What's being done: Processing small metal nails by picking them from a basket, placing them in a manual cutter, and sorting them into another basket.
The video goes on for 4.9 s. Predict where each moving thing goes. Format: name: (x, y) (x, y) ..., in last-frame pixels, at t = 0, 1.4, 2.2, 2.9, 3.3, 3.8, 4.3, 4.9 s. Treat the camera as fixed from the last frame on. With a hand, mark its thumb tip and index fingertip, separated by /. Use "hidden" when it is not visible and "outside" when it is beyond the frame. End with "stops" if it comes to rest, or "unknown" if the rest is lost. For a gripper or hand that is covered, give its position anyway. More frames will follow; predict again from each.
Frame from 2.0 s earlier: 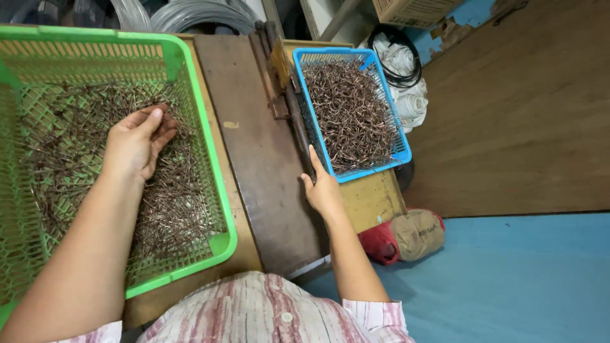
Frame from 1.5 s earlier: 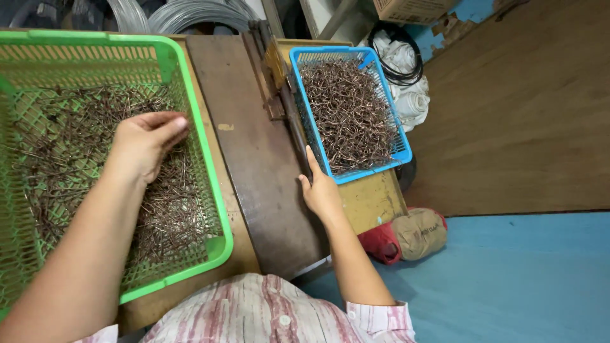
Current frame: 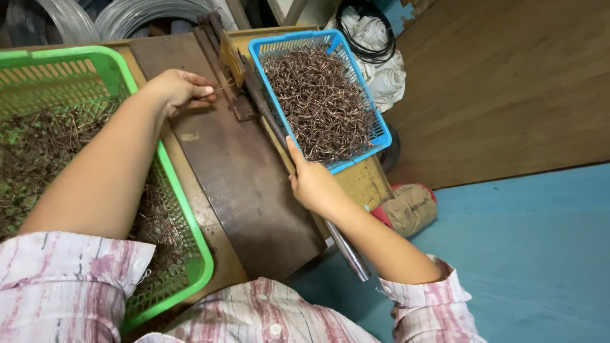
small bunch of copper-colored nails: (222, 87) (240, 81) (239, 83) stops
left hand: (212, 90)/(213, 84) (230, 84)/(230, 82) (227, 88)/(227, 78) (225, 88)/(232, 79) (223, 88)/(229, 81) (232, 95)/(229, 78) (231, 91)/(233, 81) (261, 102)/(262, 80)

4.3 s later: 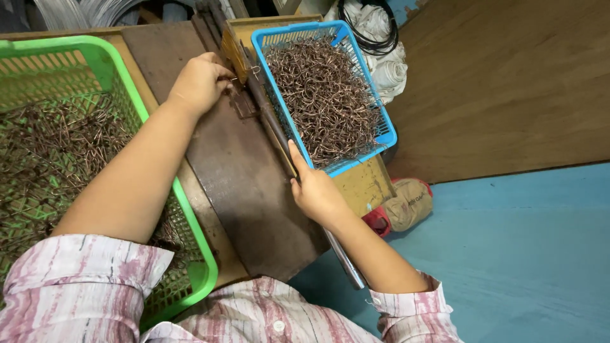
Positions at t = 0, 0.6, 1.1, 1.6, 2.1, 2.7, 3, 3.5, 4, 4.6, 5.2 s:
long steel press lever: (288, 154) (288, 157) (291, 158) (288, 159) (288, 156) (288, 157) (286, 157) (285, 160) (302, 153) (290, 163) (287, 162)
small bunch of copper-colored nails: (237, 77) (236, 79) (234, 80) hidden hidden hidden hidden hidden (241, 99) (240, 112) hidden
left hand: (231, 84)/(233, 74) (266, 100)/(267, 77) (328, 153)/(322, 125) (325, 156)/(327, 131) (325, 156)/(335, 126) (325, 158)/(331, 124) (267, 109)/(254, 93) (218, 77)/(218, 76) (227, 99)/(225, 95) (221, 122)/(218, 109) (300, 68)/(287, 2)
right hand: (294, 182)/(292, 141) (292, 188)/(292, 149) (291, 190)/(296, 159) (291, 190)/(298, 167) (289, 185)/(296, 170) (289, 184)/(294, 167) (287, 184)/(290, 150) (286, 191)/(287, 151) (300, 186)/(298, 135) (290, 193)/(291, 151) (290, 186)/(292, 151)

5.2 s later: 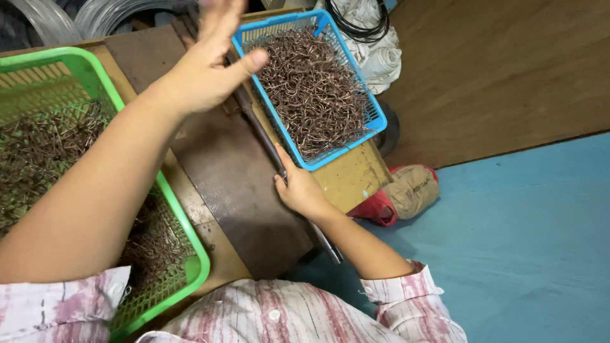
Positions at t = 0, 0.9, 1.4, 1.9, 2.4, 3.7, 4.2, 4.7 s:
long steel press lever: (273, 154) (268, 147) (276, 142) stops
small bunch of copper-colored nails: hidden hidden hidden hidden hidden hidden (99, 179) (87, 184)
left hand: (263, 56)/outside (107, 171)/(23, 151) (138, 190)/(78, 160) (120, 204)/(129, 178) (134, 207)/(134, 168) (128, 204)/(117, 183) (114, 201)/(108, 187) (94, 196)/(102, 175)

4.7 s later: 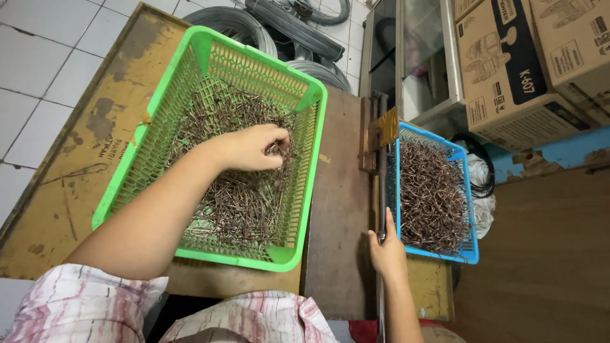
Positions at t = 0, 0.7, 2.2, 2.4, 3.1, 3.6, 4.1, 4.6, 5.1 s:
small bunch of copper-colored nails: (277, 150) (278, 118) (351, 141) (353, 141) (360, 142) (367, 144) (370, 143) (380, 141) hidden
left hand: (277, 158)/(285, 151) (279, 126)/(286, 109) (342, 140)/(345, 135) (342, 143)/(347, 137) (352, 142)/(355, 138) (358, 144)/(362, 140) (361, 143)/(363, 133) (424, 221)/(430, 200) (416, 225)/(428, 204)
right hand: (369, 232)/(386, 208) (369, 233)/(385, 209) (381, 237)/(396, 209) (383, 237)/(397, 207) (381, 234)/(396, 204) (380, 233)/(394, 205) (380, 232)/(395, 204) (372, 232)/(383, 227) (368, 235)/(378, 235)

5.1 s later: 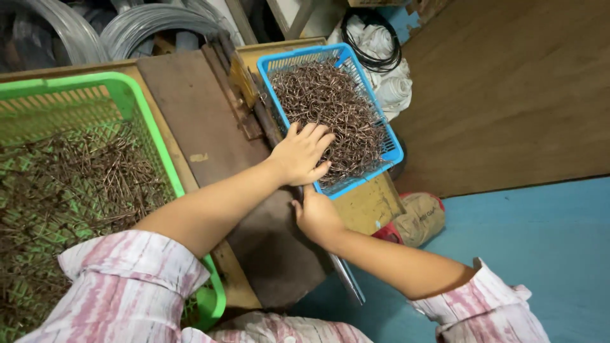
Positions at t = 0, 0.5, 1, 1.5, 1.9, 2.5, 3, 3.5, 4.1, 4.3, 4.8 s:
long steel press lever: (292, 179) (293, 176) (293, 172) (292, 177) (290, 176) (292, 177) (302, 171) (292, 179) stops
small bunch of copper-colored nails: hidden hidden hidden hidden (232, 102) (241, 116) (248, 128) (238, 129) (221, 167) (267, 130) hidden
left hand: (330, 166)/(332, 137) (328, 167)/(334, 136) (332, 165)/(333, 133) (275, 115)/(238, 100) (231, 96)/(230, 99) (229, 102)/(229, 100) (232, 127)/(235, 122) (219, 140)/(222, 136) (219, 158)/(208, 161) (272, 125)/(270, 126) (212, 128)/(182, 100)
right hand: (293, 201)/(304, 193) (297, 197)/(306, 195) (295, 197)/(304, 192) (294, 201)/(302, 191) (293, 202)/(301, 187) (294, 203)/(301, 189) (304, 202)/(311, 179) (294, 207)/(300, 186) (292, 202)/(299, 192) stops

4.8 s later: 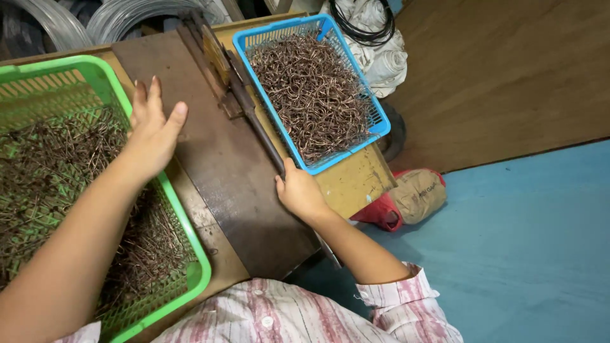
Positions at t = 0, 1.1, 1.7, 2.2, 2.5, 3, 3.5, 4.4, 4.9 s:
long steel press lever: (274, 156) (290, 137) (288, 138) (287, 142) (285, 142) (285, 144) stops
left hand: (183, 104)/(154, 79) (176, 200)/(125, 152) (132, 190)/(135, 162) (132, 195)/(127, 167) (117, 195)/(104, 169) (129, 187)/(126, 175) (145, 181)/(120, 163) (122, 173)/(121, 172) (140, 167)/(119, 169)
right hand: (278, 178)/(285, 170) (286, 161)/(295, 147) (287, 159)/(293, 150) (284, 161)/(292, 155) (284, 163)/(291, 156) (282, 164)/(292, 157) stops

